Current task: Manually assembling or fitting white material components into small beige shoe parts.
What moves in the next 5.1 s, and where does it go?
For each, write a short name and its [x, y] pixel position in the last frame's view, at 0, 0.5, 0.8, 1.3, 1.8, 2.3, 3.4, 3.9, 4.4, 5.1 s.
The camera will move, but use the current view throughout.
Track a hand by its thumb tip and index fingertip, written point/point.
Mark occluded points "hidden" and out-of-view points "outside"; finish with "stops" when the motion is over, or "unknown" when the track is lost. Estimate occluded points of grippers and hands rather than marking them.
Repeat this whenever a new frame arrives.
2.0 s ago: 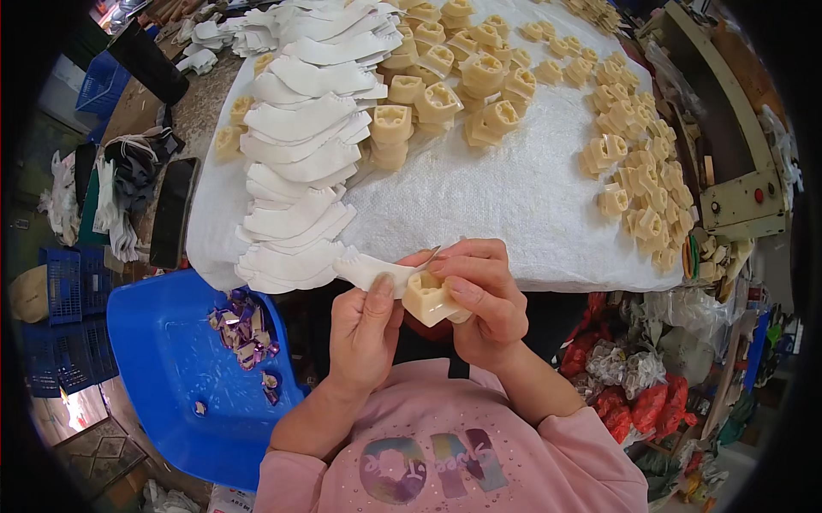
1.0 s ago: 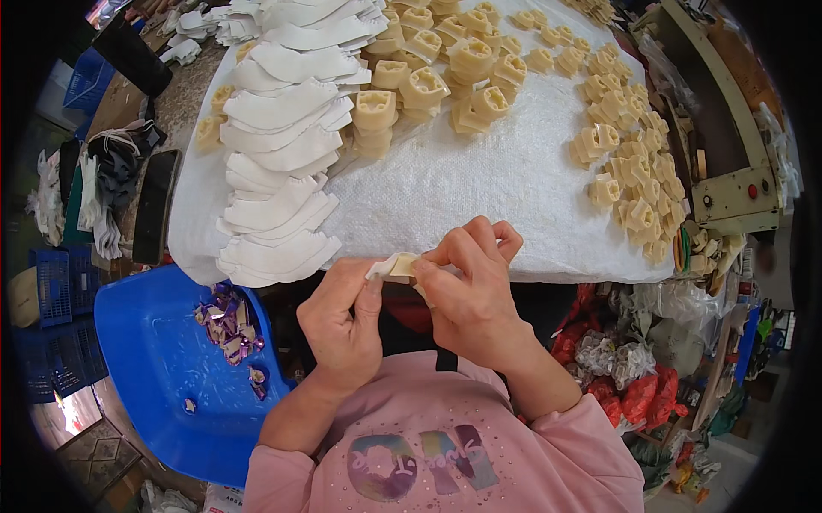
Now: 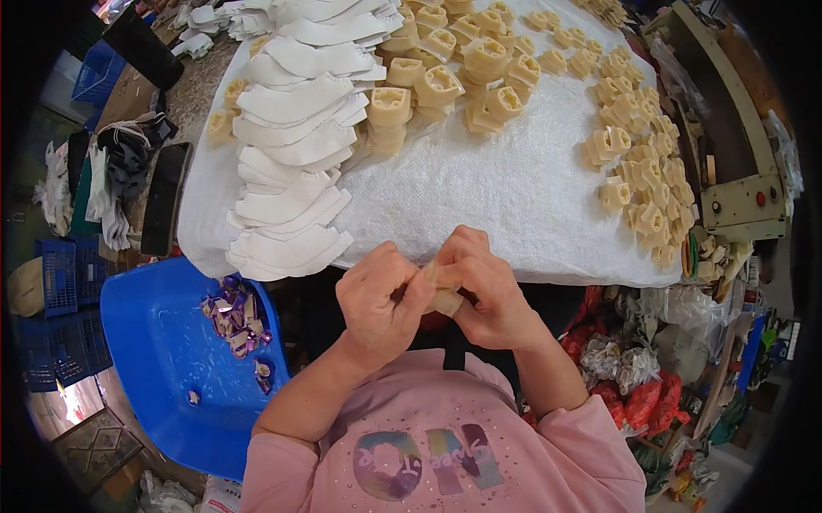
beige plastic shoe heel: [430, 274] [391, 261] [430, 295] [434, 273] [431, 292] [441, 273] [442, 290] [458, 312] [420, 288] [427, 268]
white and purple cover strip: [423, 273] [413, 233] [445, 272] [422, 278] [428, 292] [435, 266] [427, 284] [437, 297] [402, 272] [435, 260]
left hand: [432, 271]/[419, 281] [387, 275]/[379, 275] [420, 305]/[421, 305] [423, 287]/[427, 287] [426, 297]/[420, 298] [436, 276]/[434, 261] [436, 293]/[448, 233] [445, 310]/[443, 234] [401, 272]/[391, 227] [443, 293]/[408, 223]
right hand: [436, 301]/[431, 285] [440, 289]/[445, 256] [479, 273]/[459, 263] [458, 275]/[439, 263] [438, 289]/[429, 259] [453, 272]/[448, 256] [433, 312]/[444, 258] [440, 272]/[426, 278] [425, 290]/[397, 255] [433, 276]/[434, 249]

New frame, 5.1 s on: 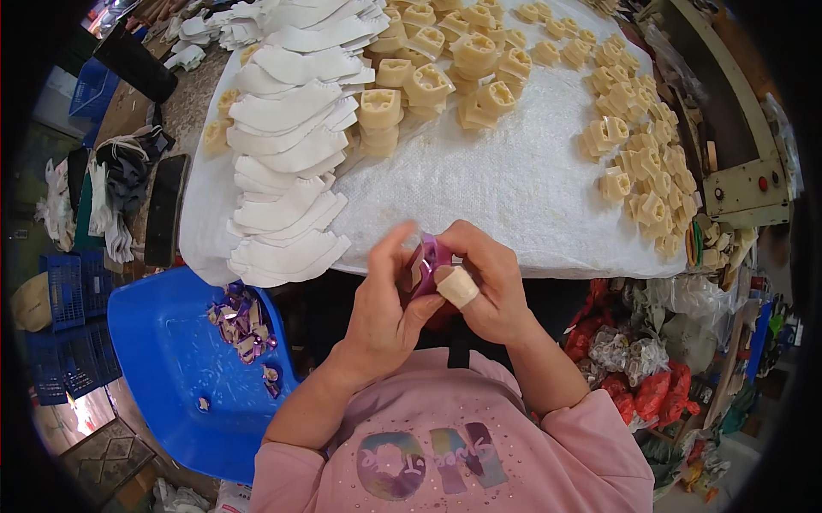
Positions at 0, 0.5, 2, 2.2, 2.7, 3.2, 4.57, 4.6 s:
beige plastic shoe heel: [424, 268] [423, 280] [236, 324] [232, 318] hidden hidden hidden hidden
white and purple cover strip: [432, 260] [421, 295] [243, 326] [234, 316] hidden hidden hidden hidden
beige plastic shoe heel: [496, 97] [496, 97] [496, 97] [496, 97] [496, 97] [496, 97] [460, 210] [457, 204]
white and purple cover strip: hidden hidden hidden hidden [278, 178] [346, 226] [346, 236] [348, 236]
left hand: [440, 293]/[404, 224] [426, 292]/[425, 253] [252, 323]/[223, 315] [247, 316]/[218, 302] [329, 259]/[310, 214] [332, 226]/[369, 201] [329, 235]/[361, 213] [332, 235]/[363, 214]
right hand: [430, 276]/[430, 249] [439, 256]/[439, 266] [359, 219]/[334, 198] [336, 211]/[317, 195] [326, 190]/[306, 177] [460, 193]/[464, 160] [465, 212]/[467, 197] [467, 214]/[468, 200]

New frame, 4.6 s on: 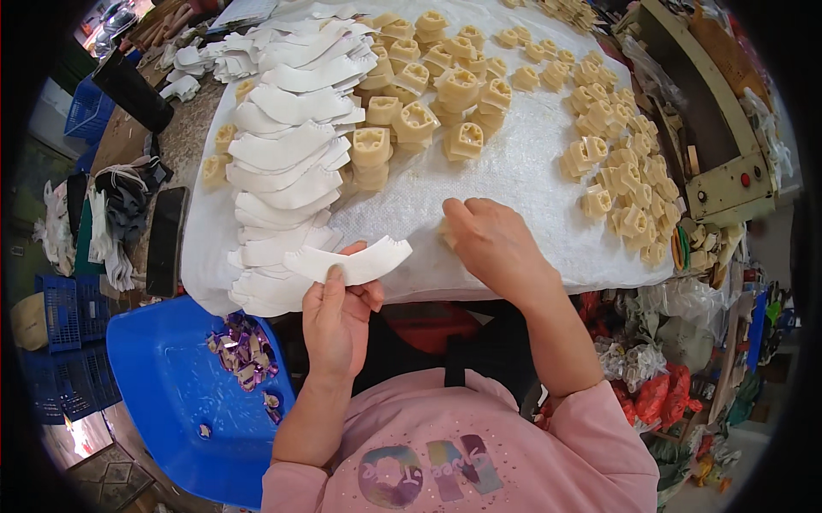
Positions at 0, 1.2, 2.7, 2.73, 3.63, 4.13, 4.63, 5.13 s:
beige plastic shoe heel: [450, 232] [417, 300] [420, 294] [421, 295] [373, 285] [428, 309] [432, 323] [414, 297]
white and purple cover strip: [348, 265] [368, 279] [407, 302] [408, 302] [392, 250] [440, 295] [420, 323] [395, 291]
left hand: [332, 265]/[361, 244] [370, 293]/[403, 265] [396, 300]/[396, 282] [399, 300]/[399, 284] [367, 302]/[372, 298] [414, 322]/[418, 315] [415, 323]/[407, 331] [406, 301]/[398, 293]
right hand: [459, 241]/[460, 228] [422, 299]/[426, 285] [423, 303]/[425, 295] [425, 305]/[426, 297] [426, 314]/[427, 297] [465, 303]/[440, 290] [442, 305]/[426, 275] [432, 274]/[415, 249]

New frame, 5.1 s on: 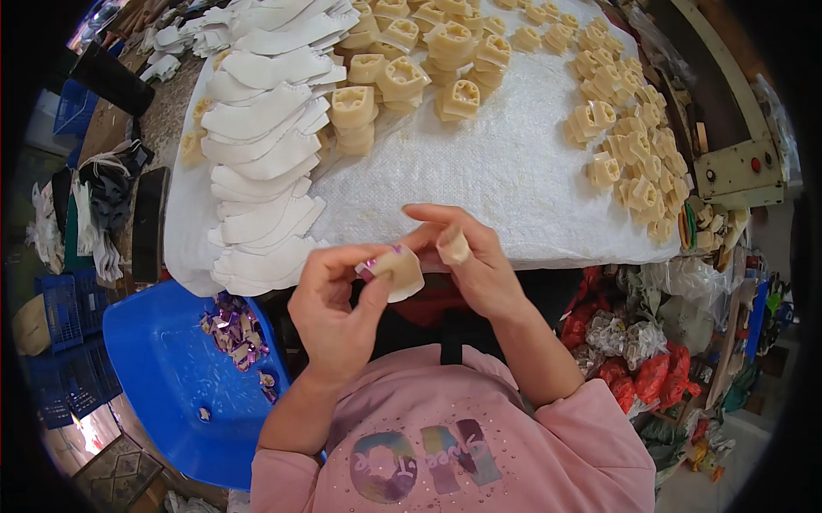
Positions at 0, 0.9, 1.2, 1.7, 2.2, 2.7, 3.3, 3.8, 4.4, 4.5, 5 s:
beige plastic shoe heel: [399, 273] [416, 264] [417, 280] [424, 300] [401, 283] [396, 266] [415, 286] [412, 287] [392, 265] [362, 250] [218, 333]
white and purple cover strip: [379, 265] [401, 266] [399, 272] [409, 290] [390, 261] [377, 263] [406, 303] [400, 274] [399, 241] [366, 244] [217, 322]
left hand: [391, 277]/[383, 267] [412, 290]/[404, 283] [393, 291]/[393, 224] [391, 289]/[397, 216] [381, 271]/[368, 220] [370, 280]/[354, 201] [408, 290]/[411, 252] [431, 284]/[399, 263] [406, 264]/[380, 247] [372, 261]/[371, 244] [220, 328]/[215, 318]
right hand: [420, 246]/[402, 219] [428, 276]/[414, 227] [421, 294]/[420, 232] [413, 253]/[399, 262] [416, 277]/[383, 252] [414, 260]/[410, 222] [428, 249]/[420, 260] [427, 260]/[404, 260] [420, 243]/[394, 231] [430, 231]/[391, 227] [345, 261]/[324, 237]

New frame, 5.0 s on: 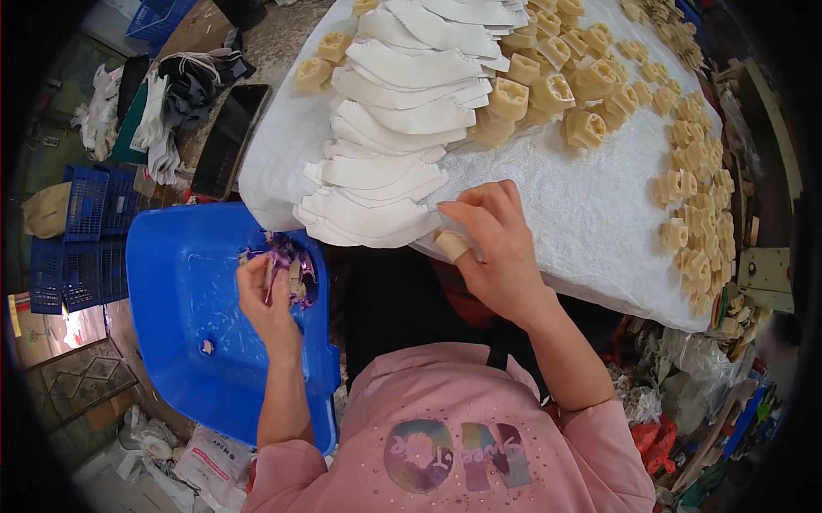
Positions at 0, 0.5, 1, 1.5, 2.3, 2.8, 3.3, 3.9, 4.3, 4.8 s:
white and purple cover strip: hidden hidden hidden [368, 227] [568, 226] [487, 232] [462, 212] [504, 180] [487, 197] [480, 239]
beige plastic shoe heel: [588, 127] [588, 127] [588, 127] [588, 127] [588, 127] [588, 127] [573, 142] [571, 173] [600, 216] [528, 281]
beige plastic shoe heel: [577, 136] [577, 136] [577, 136] [577, 136] [577, 136] [577, 136] [568, 159] [559, 181] stops
left hand: [281, 267]/[277, 256] [354, 246]/[304, 211] [353, 233]/[304, 204] [348, 231]/[324, 201] [307, 238]/[282, 216] [489, 240]/[506, 225] [452, 206]/[480, 204] [495, 180]/[526, 169] [480, 200]/[503, 183] [478, 258]/[511, 233]
right hand: [450, 240]/[444, 211] [426, 223]/[425, 208] [367, 216]/[351, 191] [390, 235]/[381, 219] [574, 235]/[601, 218] [580, 182]/[596, 147] [568, 171]/[584, 134] [565, 196]/[576, 169] [599, 229]/[614, 195] [520, 275]/[552, 272]

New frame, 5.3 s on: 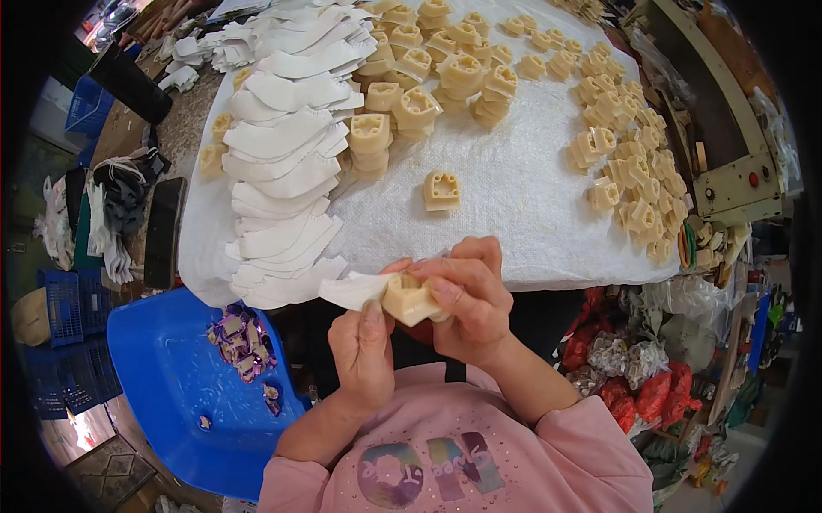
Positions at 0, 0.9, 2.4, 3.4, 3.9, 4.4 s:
white and purple cover strip: [360, 289] [396, 281] [434, 291] [409, 305] [404, 285] [422, 295]
beige plastic shoe heel: [410, 299] [409, 279] [417, 311] [417, 301] [424, 299] [435, 303]
left hand: [374, 306]/[398, 265] [390, 300]/[394, 276] [401, 327]/[407, 324] [405, 313]/[400, 314] [414, 290]/[407, 280] [422, 294]/[415, 287]
right hand: [423, 292]/[429, 286] [428, 294]/[418, 285] [463, 298]/[438, 287] [416, 294]/[405, 271] [435, 286]/[429, 270] [438, 298]/[438, 286]

